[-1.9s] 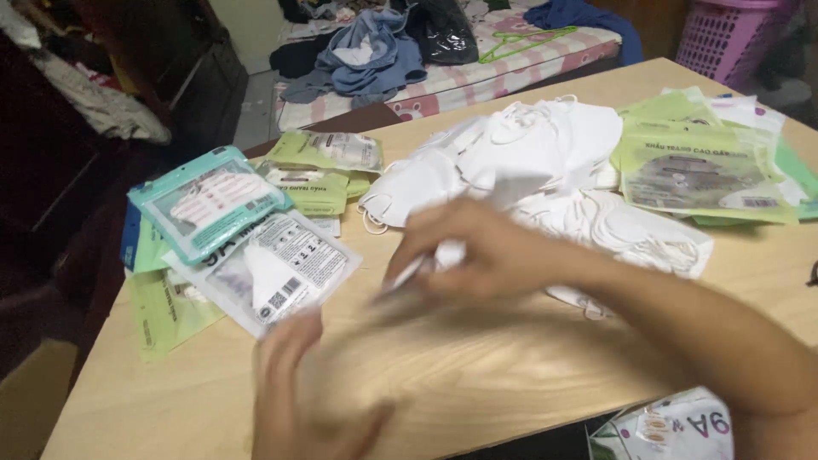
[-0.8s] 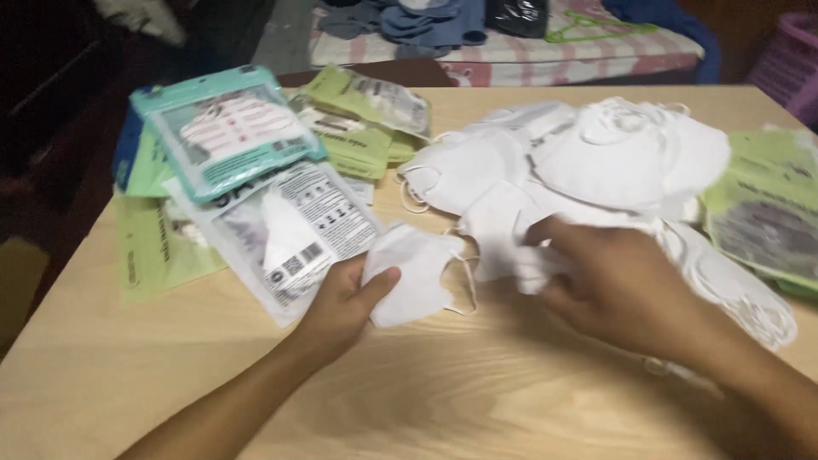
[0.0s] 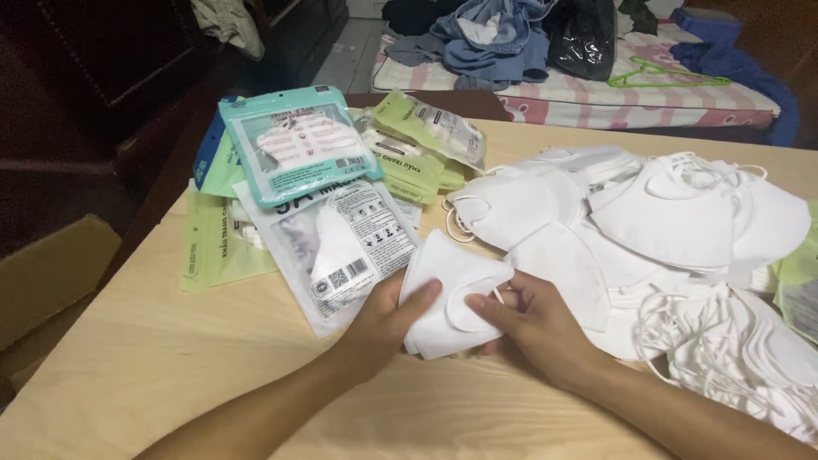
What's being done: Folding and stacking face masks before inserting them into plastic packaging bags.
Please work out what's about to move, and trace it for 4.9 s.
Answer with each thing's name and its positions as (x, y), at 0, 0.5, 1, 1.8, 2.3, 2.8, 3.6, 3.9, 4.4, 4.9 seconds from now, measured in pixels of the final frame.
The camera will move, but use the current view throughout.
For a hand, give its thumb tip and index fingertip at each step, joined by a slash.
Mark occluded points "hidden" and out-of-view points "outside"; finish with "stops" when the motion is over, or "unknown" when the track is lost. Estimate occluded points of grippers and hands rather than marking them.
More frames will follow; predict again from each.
stack of folded white face masks: (450, 296) (458, 267) (459, 276) (460, 282) (456, 283) (463, 281) (461, 289) (463, 280) (468, 288) (470, 287)
white face mask: (565, 268) (565, 268) (548, 278) (675, 329) (812, 90) (474, 284) hidden hidden hidden hidden
left hand: (435, 282)/(453, 281) (458, 261)/(458, 271) (444, 253)/(456, 278) (448, 266)/(447, 286) (440, 258)/(456, 270) (430, 260)/(450, 269) (458, 293)/(466, 259) (452, 282)/(467, 263) (460, 291)/(470, 275) (455, 272)/(471, 288)
right hand: (469, 301)/(460, 294) (523, 276)/(532, 266) (554, 272)/(570, 227) (711, 264)/(699, 263) (800, 137)/(804, 169) (441, 367)/(457, 349) (461, 295)/(465, 233) (471, 282)/(469, 244) (478, 267)/(500, 263) (489, 260)/(491, 236)

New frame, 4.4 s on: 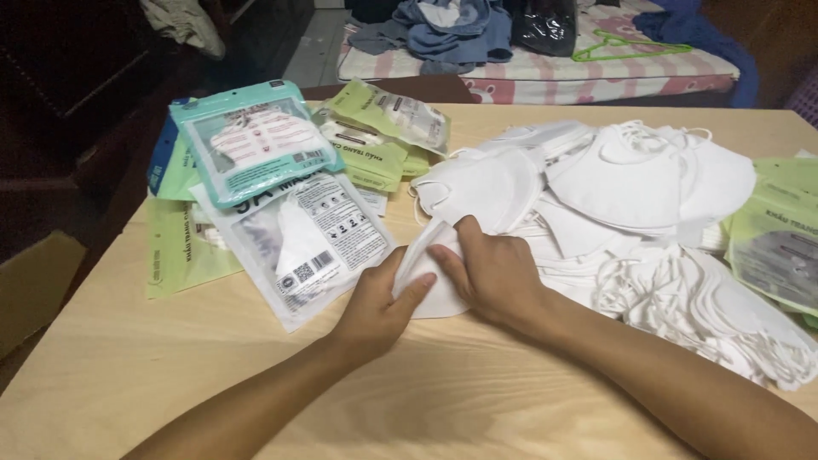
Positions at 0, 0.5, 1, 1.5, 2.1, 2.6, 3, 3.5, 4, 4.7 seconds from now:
stack of folded white face masks: (432, 271) (430, 270) (428, 276) (429, 277) (423, 278) (411, 274) (426, 282) (430, 277) (432, 276) (413, 268)
white face mask: (616, 183) (616, 183) (616, 183) (616, 183) (580, 195) (449, 314) (422, 278) hidden hidden hidden
white face mask: hidden hidden hidden hidden hidden (607, 184) (607, 184) (607, 184) (625, 178) (430, 268)
left hand: (422, 274)/(433, 258) (413, 256)/(432, 270) (412, 261)/(427, 264) (409, 257)/(408, 283) (405, 256)/(404, 283) (397, 248)/(424, 257) (419, 264)/(426, 260) (415, 263)/(425, 251) (415, 261)/(425, 253) (395, 250)/(419, 247)
right hand: (440, 250)/(464, 244) (447, 241)/(447, 217) (450, 241)/(447, 235) (579, 213)/(571, 144) (586, 217)/(615, 189) (446, 264)/(442, 262) (427, 265)/(444, 258) (595, 181)/(612, 120) (616, 194)/(623, 114) (443, 264)/(454, 255)

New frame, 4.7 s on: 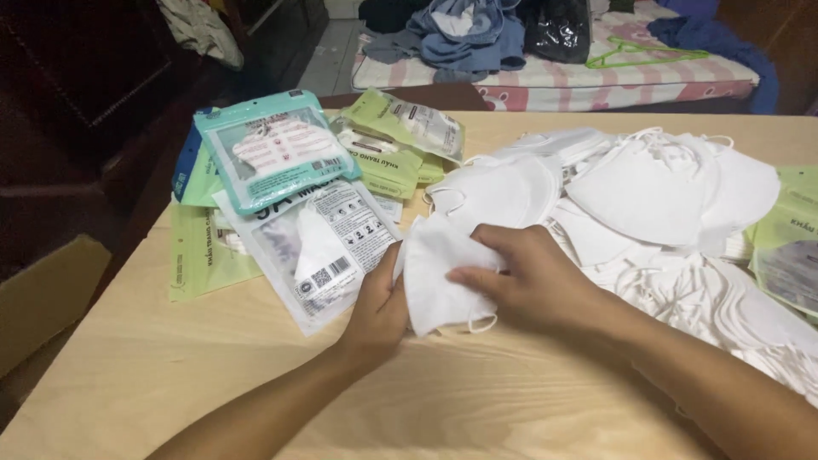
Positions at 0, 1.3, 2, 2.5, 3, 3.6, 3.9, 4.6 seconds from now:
stack of folded white face masks: (428, 279) (439, 285) (443, 288) (441, 286) (445, 287) (424, 277) (449, 286) (454, 289)
white face mask: (639, 192) (639, 192) (620, 193) (641, 190) (645, 187) (463, 286) (451, 286) hidden
left hand: (410, 261)/(434, 258) (431, 293)/(443, 267) (435, 287)/(437, 282) (431, 284)/(432, 291) (430, 281)/(435, 285) (425, 267)/(438, 264) (421, 259)/(447, 270) (438, 281)/(444, 280)
right hand: (457, 275)/(468, 266) (446, 311)/(433, 234) (632, 215)/(654, 159) (673, 188)/(704, 176) (684, 153)/(687, 143) (512, 275)/(525, 274) (472, 298)/(482, 300) (654, 182)/(647, 145)

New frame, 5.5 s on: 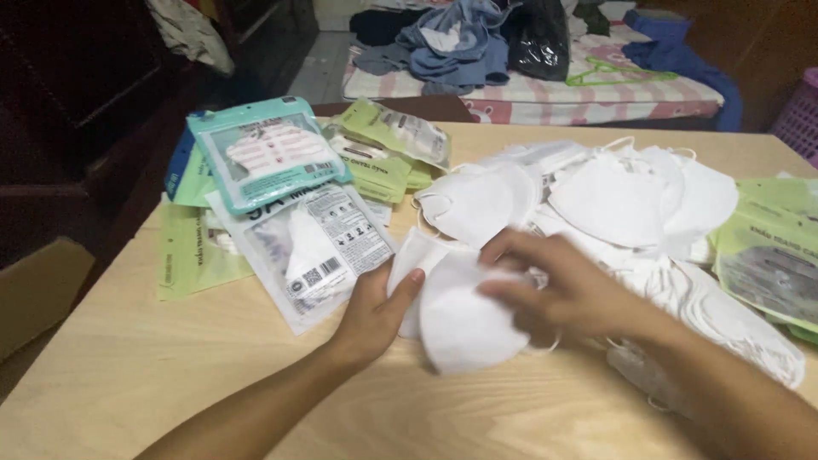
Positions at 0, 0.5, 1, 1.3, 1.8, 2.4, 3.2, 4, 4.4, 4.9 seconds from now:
stack of folded white face masks: (415, 279) (434, 291) (436, 291) (441, 293) (437, 302) stops
white face mask: (467, 313) (436, 290) hidden hidden hidden hidden hidden hidden hidden hidden
white face mask: (607, 202) (607, 202) (607, 202) (607, 202) (607, 202) (607, 202) (607, 202) (591, 198) (602, 195) (611, 179)
left hand: (415, 263)/(431, 270) (426, 282)/(432, 269) (430, 287)/(432, 273) (434, 289)/(437, 268) (430, 290)/(433, 274) (430, 286)/(433, 281) (431, 286)/(435, 284) (430, 287)/(432, 286) (431, 286)/(435, 282) (432, 286)/(431, 292)
right hand: (490, 286)/(482, 268) (445, 268)/(454, 252) (439, 280)/(454, 268) (444, 269)/(454, 272) (647, 187)/(612, 161) (647, 216)/(627, 206) (601, 267)/(581, 203) (622, 240)/(617, 232) (619, 250)/(629, 230) (607, 195)/(629, 181)

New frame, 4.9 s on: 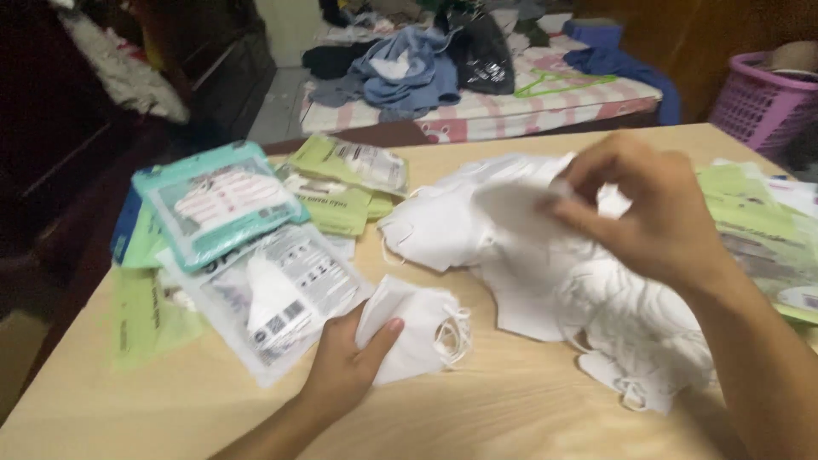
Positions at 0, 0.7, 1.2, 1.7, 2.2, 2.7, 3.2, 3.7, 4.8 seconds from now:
stack of folded white face masks: (409, 330) (390, 322) (400, 337) (403, 331) (397, 314) (405, 333) (402, 325) (399, 329) (395, 321)
white face mask: (524, 211) (383, 359) (399, 329) hidden hidden hidden hidden hidden hidden
white face mask: hidden (541, 240) (541, 240) (539, 239) (438, 367) (404, 333) hidden hidden hidden
white face mask: hidden hidden hidden hidden (529, 207) (529, 207) (529, 207) (542, 209) (356, 350)
left hand: (397, 317)/(398, 322) (389, 314)/(400, 309) (398, 327)/(399, 310) (395, 323)/(390, 332) (396, 317)/(394, 320) (401, 326)/(400, 317) (380, 315)/(387, 297) (381, 317)/(387, 302) (364, 299)/(384, 308)
right hand: (549, 209)/(567, 194) (417, 355)/(421, 344) (405, 315)/(418, 296) (571, 272)/(542, 261) (458, 327)/(452, 330) (419, 306)/(428, 304) (520, 249)/(514, 233) (583, 246)/(563, 228) (385, 385)/(400, 387)

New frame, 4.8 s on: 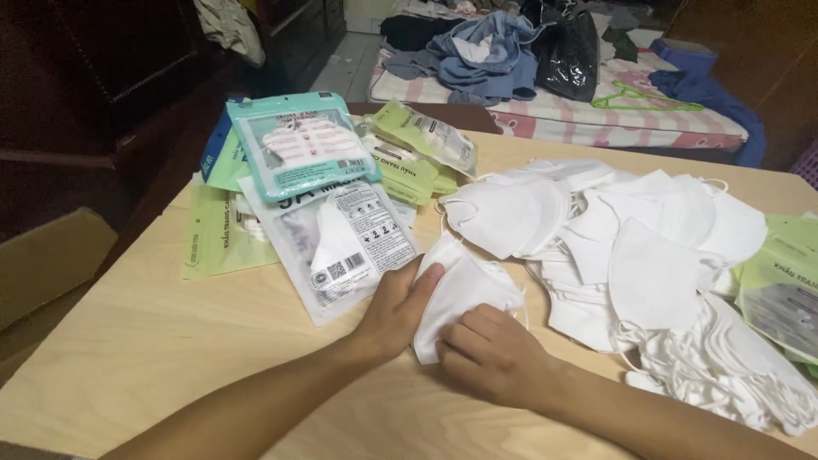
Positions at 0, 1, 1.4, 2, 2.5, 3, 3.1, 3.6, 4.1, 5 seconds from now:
stack of folded white face masks: (460, 291) (461, 302) (493, 247) (446, 298) (435, 322) (442, 322) stops
left hand: (436, 264)/(447, 278) (460, 311)/(465, 283) (434, 230)/(416, 195) (469, 259)/(450, 263) (455, 271)/(438, 279) (450, 269)/(438, 276) (449, 267)/(440, 274) (447, 264)/(438, 278) stops
right hand: (442, 347)/(454, 354) (468, 322)/(468, 239) (494, 264)/(515, 253) (437, 332)/(456, 329) (447, 322)/(445, 334) (458, 300)/(452, 316) (460, 297)/(456, 289) (458, 322)/(448, 321) (453, 316)/(457, 321) (453, 330)/(450, 323)

